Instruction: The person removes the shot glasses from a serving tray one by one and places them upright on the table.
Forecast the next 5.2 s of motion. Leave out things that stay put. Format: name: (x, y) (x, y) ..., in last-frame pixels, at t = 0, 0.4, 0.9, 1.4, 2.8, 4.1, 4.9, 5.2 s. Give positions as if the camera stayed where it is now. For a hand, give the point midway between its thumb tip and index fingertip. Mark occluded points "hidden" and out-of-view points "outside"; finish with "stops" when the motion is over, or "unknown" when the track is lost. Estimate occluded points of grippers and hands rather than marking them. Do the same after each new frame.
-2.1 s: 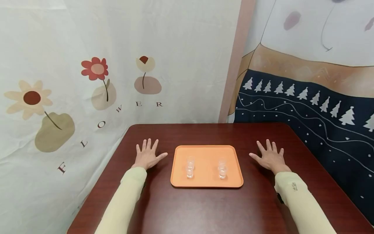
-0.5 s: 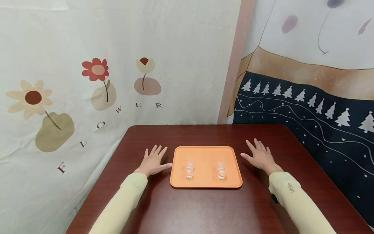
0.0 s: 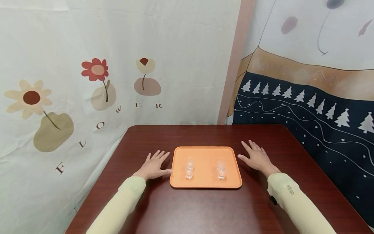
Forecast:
clear shot glass: (220, 167) (220, 167) (220, 167) (220, 167) (219, 163) (243, 143) (244, 147) (243, 147)
left hand: (166, 162) (167, 167) (169, 171) stops

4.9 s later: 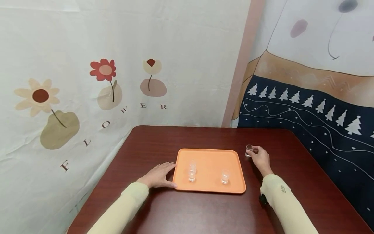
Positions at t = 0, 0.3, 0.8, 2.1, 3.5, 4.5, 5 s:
clear shot glass: (225, 177) (225, 177) (225, 177) (225, 177) (225, 177) (229, 170) (240, 159)
right hand: (246, 150) (245, 150) (245, 151) (251, 147) (224, 175) (223, 169) (234, 158)

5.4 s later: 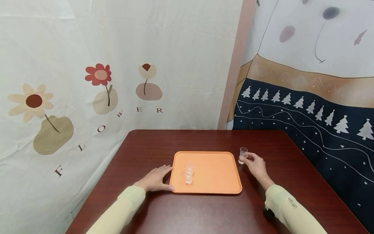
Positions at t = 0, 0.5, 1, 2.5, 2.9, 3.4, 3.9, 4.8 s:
clear shot glass: (189, 178) (189, 178) (189, 178) (189, 178) (189, 178) (189, 178) (189, 178) (204, 170)
right hand: (238, 157) (241, 158) (241, 159) (210, 149) (200, 160) (189, 172) (184, 178) (198, 168)

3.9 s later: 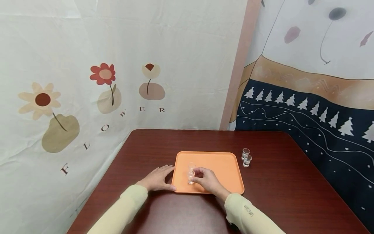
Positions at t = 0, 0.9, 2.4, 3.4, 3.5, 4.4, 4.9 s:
clear shot glass: (191, 178) (206, 171) (247, 166) (250, 169) stops
right hand: (186, 177) (200, 168) (243, 164) (246, 164) (247, 163) (235, 149) (215, 153)

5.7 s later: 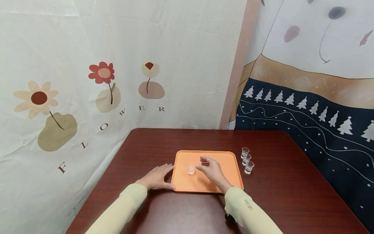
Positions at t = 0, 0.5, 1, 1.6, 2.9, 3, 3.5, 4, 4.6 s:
clear shot glass: (191, 169) (191, 169) (191, 169) (197, 167) (237, 164) (240, 165) (249, 172) (252, 175) (251, 177)
right hand: (193, 162) (186, 166) (185, 166) (190, 164) (232, 163) (235, 164) (244, 171) (247, 174) (248, 173)

